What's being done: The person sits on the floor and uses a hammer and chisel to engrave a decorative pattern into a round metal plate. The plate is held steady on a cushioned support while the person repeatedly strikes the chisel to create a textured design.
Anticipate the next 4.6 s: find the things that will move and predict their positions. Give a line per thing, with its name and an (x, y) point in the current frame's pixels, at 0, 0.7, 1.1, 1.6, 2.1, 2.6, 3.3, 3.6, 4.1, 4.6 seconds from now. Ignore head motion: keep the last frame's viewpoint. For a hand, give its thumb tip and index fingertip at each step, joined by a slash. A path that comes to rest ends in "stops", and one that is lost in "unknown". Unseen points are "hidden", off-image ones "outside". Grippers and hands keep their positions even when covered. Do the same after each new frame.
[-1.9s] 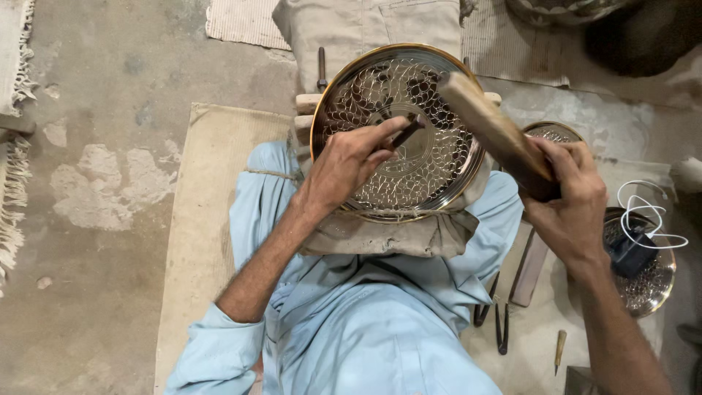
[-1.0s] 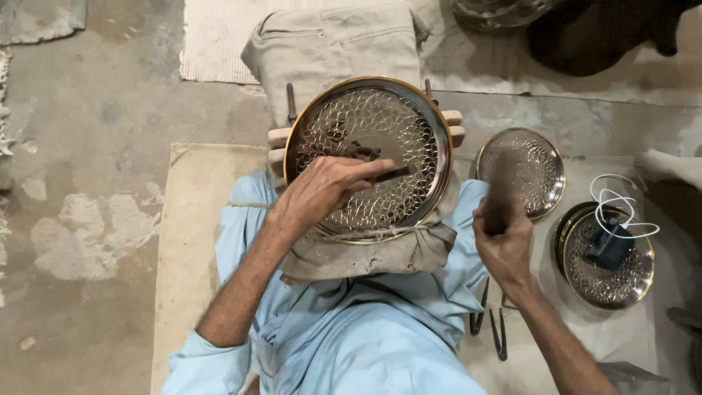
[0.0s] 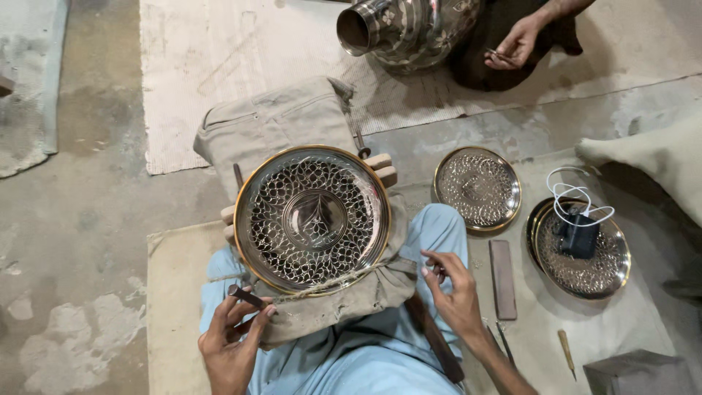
dark metal chisel: (251, 298) (250, 295) (258, 273) (274, 173) (293, 163) (297, 164) stops
flat wooden mallet stick: (432, 336) (432, 336) (432, 336) (432, 336) (458, 277) (394, 147) (324, 112) (326, 147) (340, 148) (344, 154)
large engraved gold-rimmed metal plate: (311, 219) (322, 212) (328, 214) (319, 207) stops
left hand: (268, 310)/(244, 285) (266, 306)/(243, 284) (273, 287)/(249, 260) (289, 190)/(264, 155) (297, 183)/(287, 148) (299, 187)/(289, 150) (299, 183)/(287, 149) (297, 184)/(286, 149) stops
right hand: (425, 272)/(425, 253) (389, 219)/(397, 213) (371, 163)/(364, 149) (435, 267)/(430, 249) (464, 279)/(467, 265) (443, 191)/(444, 138) (410, 151)/(390, 100) (415, 163)/(374, 116) (426, 166)/(386, 123) (429, 175)/(393, 130)

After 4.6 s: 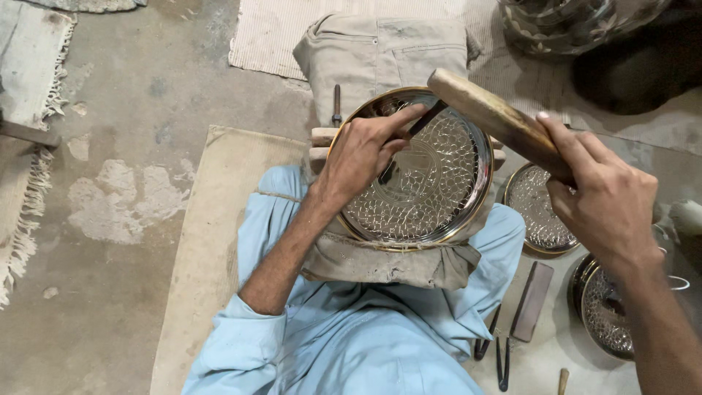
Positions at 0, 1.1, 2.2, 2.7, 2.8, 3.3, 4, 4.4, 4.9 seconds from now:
dark metal chisel: (422, 122) (428, 144) (435, 143) (431, 131) (422, 129) (390, 119) (360, 134) (355, 138) (350, 142)
flat wooden mallet stick: (513, 131) (546, 179) (510, 165) (513, 147) (572, 113) (519, 74) (483, 96) (461, 99) (439, 93)
left hand: (405, 144)/(422, 101) (407, 160)/(437, 128) (405, 156)/(440, 130) (403, 147)/(429, 115) (402, 148)/(424, 109) (389, 138)/(387, 101) (373, 143)/(351, 121) (373, 144)/(344, 129) (371, 143)/(347, 136)
right hand: (554, 184)/(548, 122) (536, 204)/(571, 172) (535, 198)/(542, 163) (542, 175)/(552, 133) (545, 164)/(583, 118) (541, 109)/(549, 44) (518, 72)/(456, 58) (492, 85)/(435, 60) (477, 75)/(415, 50)

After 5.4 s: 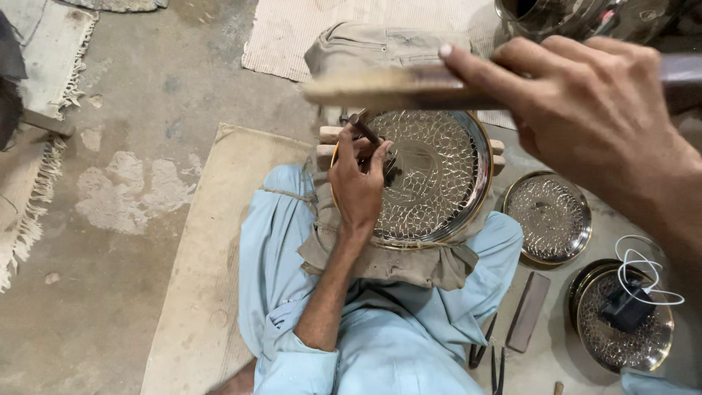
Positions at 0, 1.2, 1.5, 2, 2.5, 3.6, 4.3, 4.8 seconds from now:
dark metal chisel: (370, 135) (420, 124) (424, 123) (425, 123) (431, 142) (428, 176) (437, 156) (434, 152)
flat wooden mallet stick: (477, 87) (558, 89) (522, 116) (525, 117) (540, 158) (498, 271) (521, 226) (569, 177)
left hand: (384, 144)/(364, 126) (407, 142)/(424, 106) (407, 144)/(424, 105) (407, 145)/(426, 104) (409, 159)/(437, 124) (422, 163)/(451, 169) (411, 162)/(449, 141) (409, 157)/(442, 135)
right hand: (506, 84)/(450, 50) (553, 136)/(575, 75) (554, 157)/(548, 99) (557, 167)/(553, 115) (525, 216)/(558, 165) (457, 291)/(492, 269) (480, 262)/(515, 238) (532, 224)/(581, 192)

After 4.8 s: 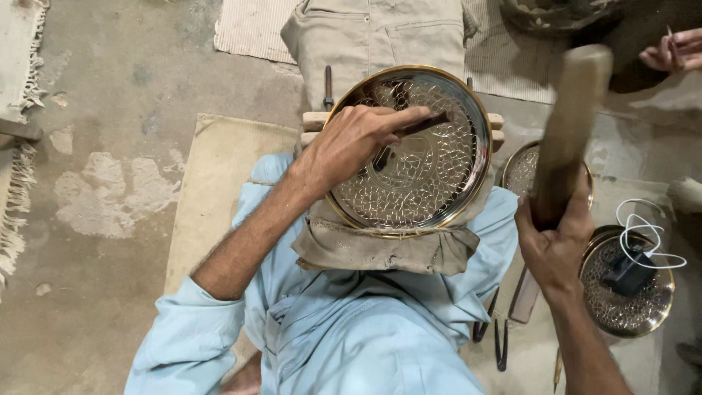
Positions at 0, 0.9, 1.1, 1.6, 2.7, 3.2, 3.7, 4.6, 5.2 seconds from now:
dark metal chisel: (420, 126) (402, 108) (398, 106) (391, 111) (390, 112) (391, 113) (387, 118) (389, 121) (396, 123)
flat wooden mallet stick: (565, 143) (503, 108) (497, 107) (499, 108) (504, 70) (498, 75) (484, 92) (500, 70) (498, 126)
left hand: (394, 133)/(428, 107) (387, 132)/(399, 91) (386, 132)/(395, 91) (382, 134)/(387, 97) (385, 137)/(388, 99) (385, 136)/(388, 95) (386, 141)/(386, 101) (384, 142)/(387, 104) (379, 145)/(387, 108)
right hand: (527, 196)/(579, 158) (551, 150)/(534, 94) (541, 159)/(527, 93) (541, 139)/(515, 86) (533, 133)/(542, 59) (536, 131)/(531, 56) (538, 137)/(515, 75) (525, 136)/(537, 64) (537, 158)/(518, 108)

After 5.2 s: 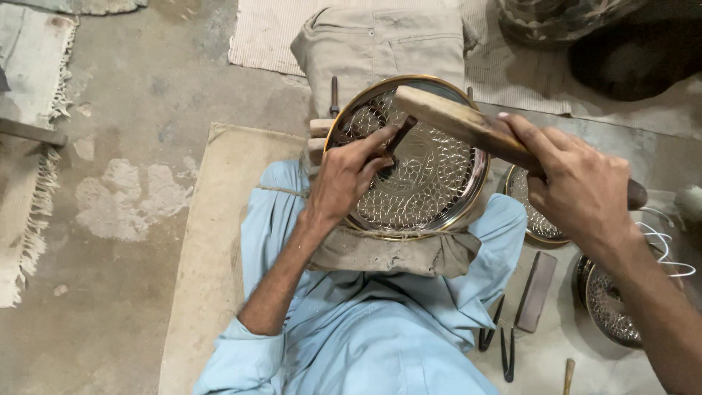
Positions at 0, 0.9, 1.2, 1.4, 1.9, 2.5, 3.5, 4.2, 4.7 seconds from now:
dark metal chisel: (398, 138) (333, 173) (361, 98) (368, 97) (345, 128) (404, 111) (462, 138) (457, 139) (455, 141)
flat wooden mallet stick: (499, 139) (485, 71) (477, 153) (497, 132) (514, 123) (526, 191) (570, 169) (548, 167) (544, 166)
large engraved gold-rimmed metal plate: (406, 157) (417, 159) (421, 157) (418, 157) (420, 158) stops
left hand: (383, 159)/(389, 123) (351, 201)/(328, 166) (373, 130)/(355, 86) (377, 129)/(358, 86) (360, 157)/(341, 117) (410, 144)/(402, 97) (442, 161)/(463, 125) stops
right hand: (539, 170)/(518, 122) (492, 123)/(504, 80) (472, 202)/(492, 171) (490, 177)/(507, 152) (493, 156)/(514, 140) (495, 222)/(509, 201) (559, 217)/(593, 176) (565, 207)/(571, 156) (567, 206)/(568, 155)

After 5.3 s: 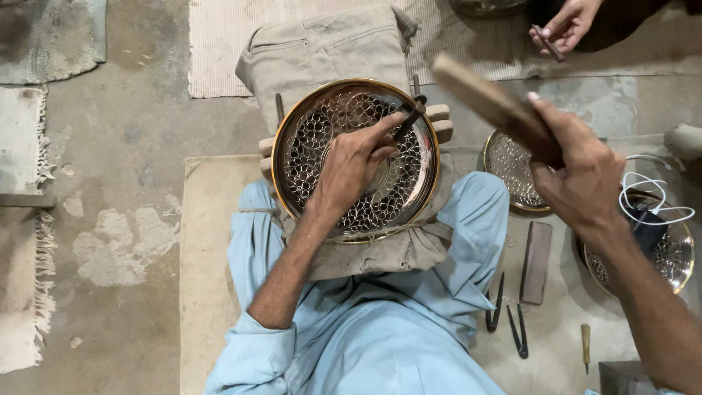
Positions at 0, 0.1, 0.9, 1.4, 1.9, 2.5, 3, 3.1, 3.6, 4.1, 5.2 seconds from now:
dark metal chisel: (406, 126) (407, 128) (391, 131) (375, 139) (359, 155) (361, 154) (364, 153) (364, 149) (383, 130) (397, 127) (410, 124)
flat wooden mallet stick: (510, 115) (523, 93) (502, 119) (485, 95) (454, 114) (479, 107) (463, 109) (475, 102) (515, 101) (504, 118) (516, 144)
left hand: (395, 146)/(404, 114) (395, 149)/(404, 115) (387, 144)/(389, 114) (378, 151)/(371, 129) (376, 159)/(363, 151) (376, 157)/(359, 151) (380, 158)/(360, 143) (380, 153)/(365, 141) (387, 145)/(379, 121) (392, 151)/(395, 121) (398, 144)/(409, 115)
right hand: (538, 146)/(540, 96) (529, 157)/(538, 95) (544, 139)/(510, 97) (530, 116)/(494, 58) (496, 109)/(434, 76) (503, 100)/(442, 86) (499, 101)/(439, 74) (504, 94)/(444, 81) (546, 103)/(499, 72) (534, 137)/(510, 85) (525, 187)/(539, 136)

